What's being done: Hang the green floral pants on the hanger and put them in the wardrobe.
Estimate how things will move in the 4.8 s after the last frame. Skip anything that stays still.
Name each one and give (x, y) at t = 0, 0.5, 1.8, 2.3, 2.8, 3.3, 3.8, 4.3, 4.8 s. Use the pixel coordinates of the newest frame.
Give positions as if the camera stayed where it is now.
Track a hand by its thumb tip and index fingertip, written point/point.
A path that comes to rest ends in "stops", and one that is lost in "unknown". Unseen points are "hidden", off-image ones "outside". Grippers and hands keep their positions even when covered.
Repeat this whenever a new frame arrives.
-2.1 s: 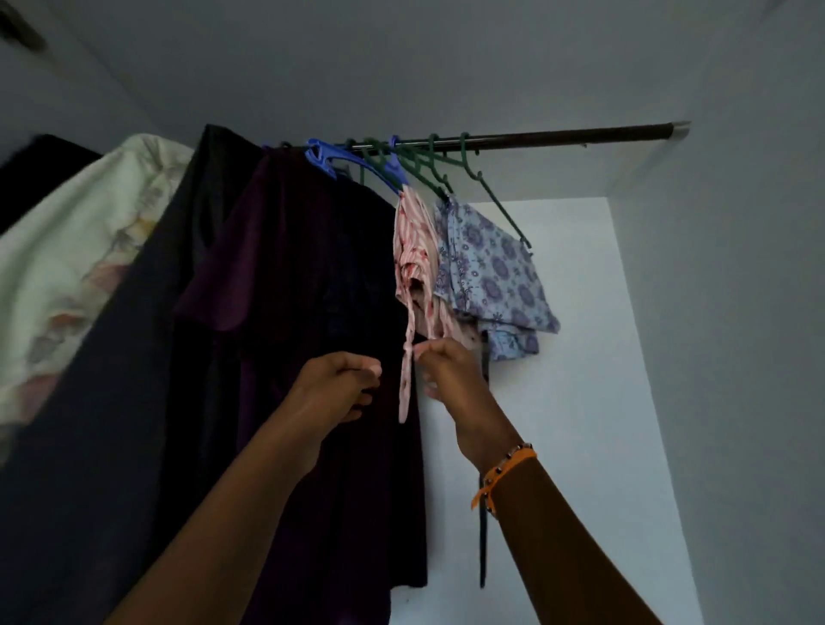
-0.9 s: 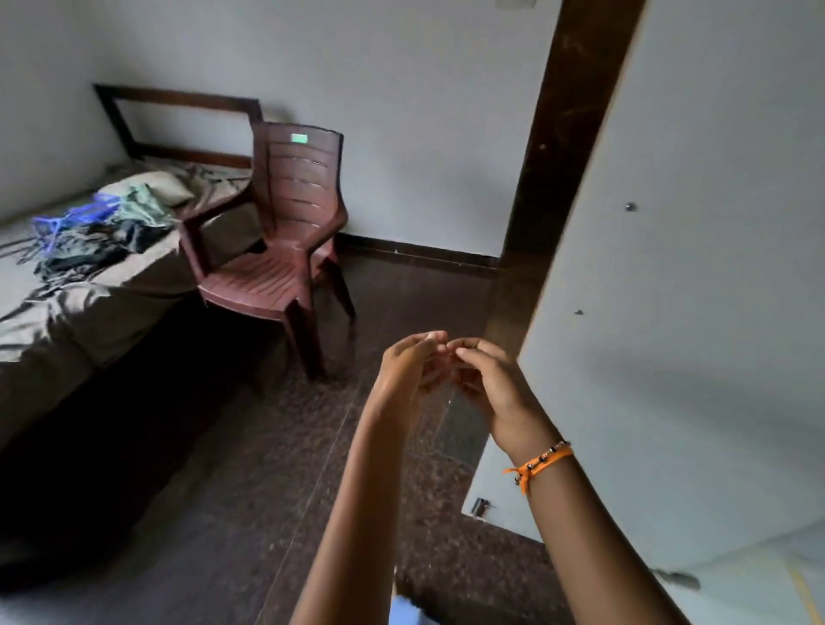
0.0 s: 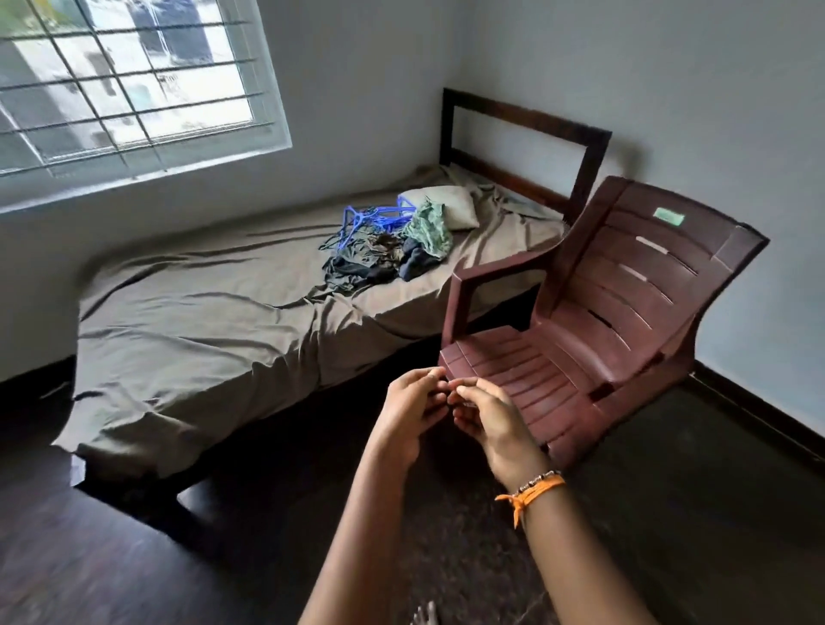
green floral pants: (428, 228) (428, 228) (424, 217) (405, 180) (402, 155) (382, 147) (376, 148) (384, 130) (392, 236)
left hand: (440, 374)/(452, 373) (406, 248)/(414, 245) (394, 243)/(397, 239) (405, 199)/(414, 203) (397, 135)/(402, 143) (351, 121)/(353, 123) (349, 117)/(351, 121) (362, 123)/(365, 114) (354, 255)/(356, 251)
right hand: (458, 389)/(445, 386) (417, 245)/(411, 239) (434, 253)/(434, 255) (403, 179)/(409, 176) (406, 126)/(406, 119) (409, 107)/(408, 98) (408, 107)/(405, 105) (408, 119)/(406, 110) (391, 257)/(381, 254)

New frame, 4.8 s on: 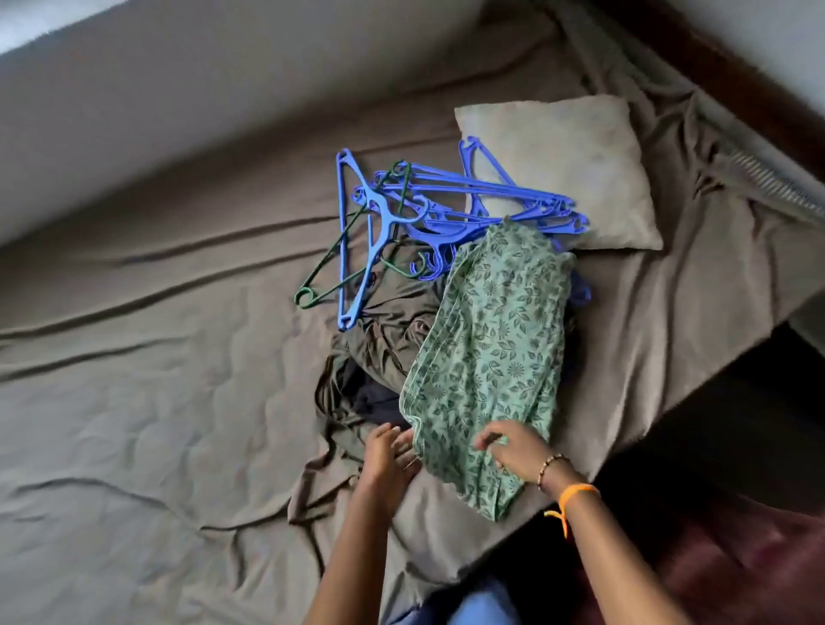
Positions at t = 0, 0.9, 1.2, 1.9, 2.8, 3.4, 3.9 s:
green floral pants: (490, 361) (491, 347) (491, 347) (491, 347) (503, 342) (512, 342) (515, 323)
blue plastic hanger: (371, 225) (401, 233) (410, 251) (451, 510) (497, 465) (497, 465) (503, 442)
green plastic hanger: (361, 245) (358, 220) (348, 244) stops
left hand: (398, 432)/(404, 431) (387, 406)/(375, 415) (314, 302)/(338, 292) (402, 475)/(403, 480) (428, 444)/(439, 412) (456, 305)/(471, 306) (456, 431)/(459, 416)
right hand: (496, 451)/(474, 455) (422, 282)/(414, 284) (458, 329)/(451, 337) (511, 527)/(499, 520) (499, 454)/(526, 448) (571, 349)/(580, 332) (537, 445)/(524, 431)

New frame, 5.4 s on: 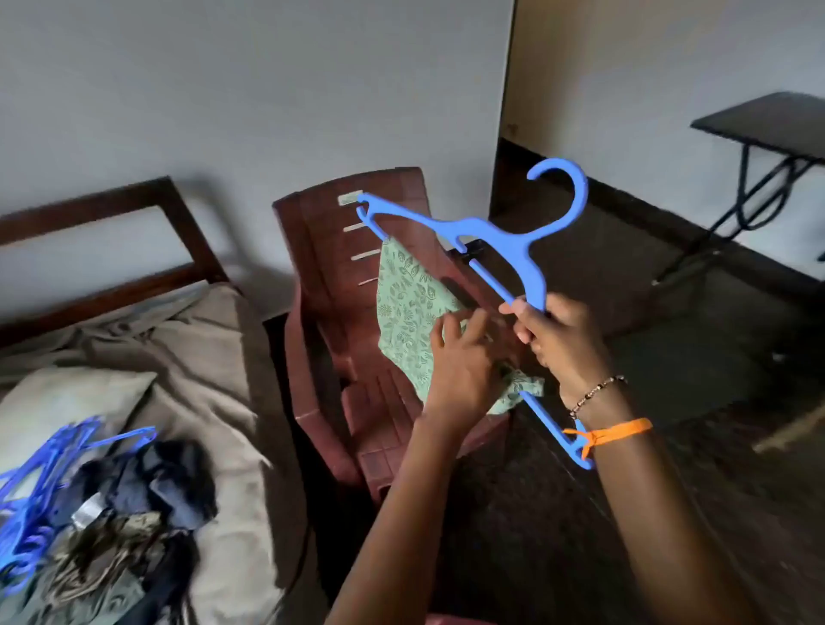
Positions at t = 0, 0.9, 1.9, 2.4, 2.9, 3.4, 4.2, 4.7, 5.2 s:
green floral pants: (415, 309) outside hidden hidden hidden hidden hidden hidden hidden
blue plastic hanger: (496, 258) outside hidden hidden hidden hidden hidden hidden hidden
left hand: (504, 362)/(515, 356) outside unknown
right hand: (511, 301)/(503, 321) outside unknown

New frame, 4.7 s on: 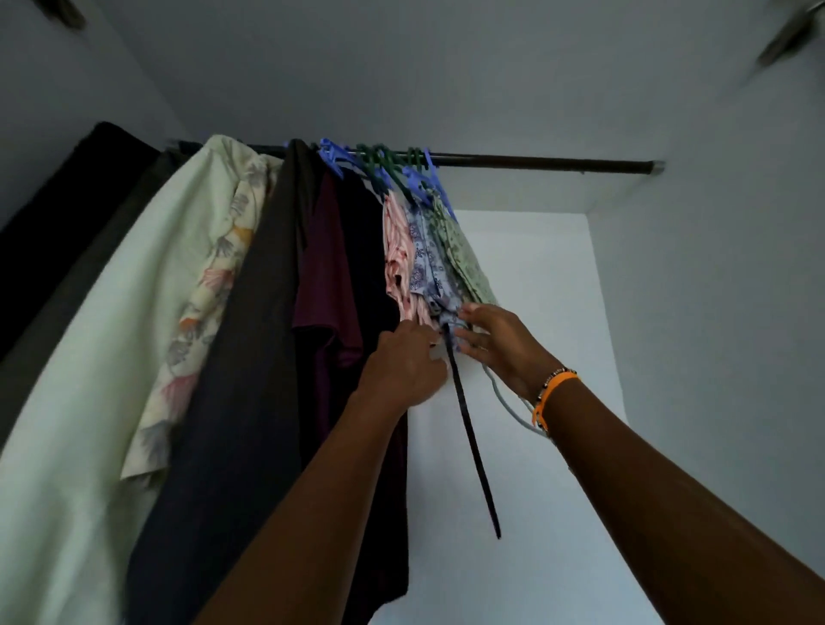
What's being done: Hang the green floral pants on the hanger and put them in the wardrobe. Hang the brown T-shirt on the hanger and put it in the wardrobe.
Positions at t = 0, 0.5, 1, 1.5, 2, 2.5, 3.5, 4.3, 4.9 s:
pink patterned garment: (401, 258) (464, 215) hidden hidden hidden hidden hidden hidden hidden
left hand: (441, 356)/(438, 334) (425, 447)/(456, 432) unknown
right hand: (466, 312)/(456, 306) (479, 483)/(423, 446) unknown

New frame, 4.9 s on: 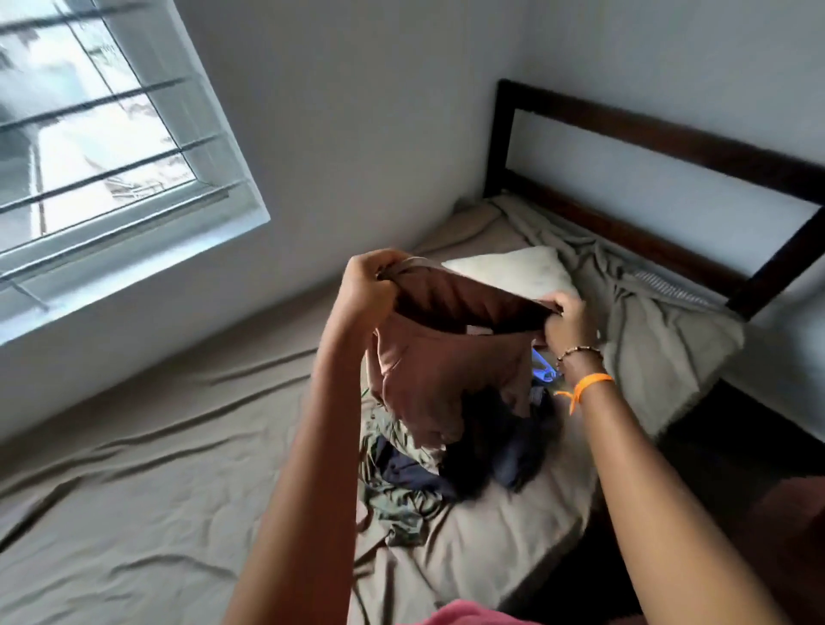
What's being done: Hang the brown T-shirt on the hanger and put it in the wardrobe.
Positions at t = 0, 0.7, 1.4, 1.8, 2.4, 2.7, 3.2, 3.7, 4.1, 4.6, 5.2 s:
brown T-shirt: (445, 374) (496, 297) (528, 208) (483, 405) (478, 410) (478, 412) (478, 406) (481, 399) (473, 412) (514, 468) outside
blue plastic hanger: hidden hidden hidden hidden (453, 327) (451, 332) (526, 251) (509, 292) (543, 307) (615, 382) (732, 518)
left hand: (394, 294)/(420, 271) (425, 157)/(417, 133) (395, 34)/(407, 4) (450, 331)/(439, 331) (455, 379)/(460, 378) (441, 370)/(446, 373) (454, 330)/(455, 332) (455, 296)/(467, 293) (413, 255)/(441, 285) (445, 336)/(456, 332) (568, 413)/(561, 428)
right hand: (548, 315)/(531, 309) (643, 165)/(661, 195) (749, 12)/(727, 4) (541, 350)/(549, 368) (493, 329)/(477, 322) (482, 323)/(478, 327) (515, 296)/(510, 303) (515, 321)/(532, 313) (586, 352)/(599, 316) (661, 416)/(684, 405) (764, 550)/(741, 583)

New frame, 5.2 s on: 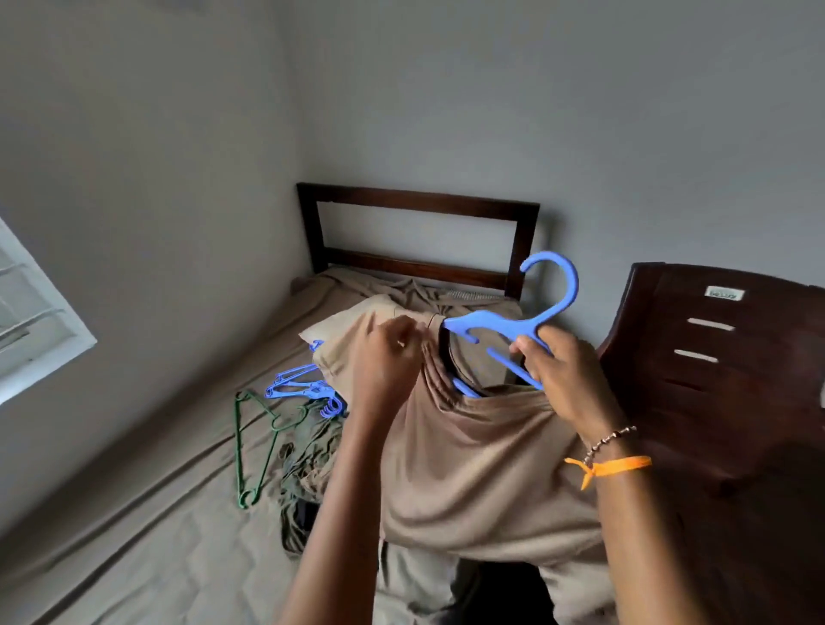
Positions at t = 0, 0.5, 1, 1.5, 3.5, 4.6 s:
brown T-shirt: (483, 464) outside hidden hidden hidden hidden
blue plastic hanger: (505, 335) outside hidden hidden hidden hidden
left hand: (420, 323)/(423, 341) outside unknown
right hand: (516, 334)/(519, 359) outside unknown

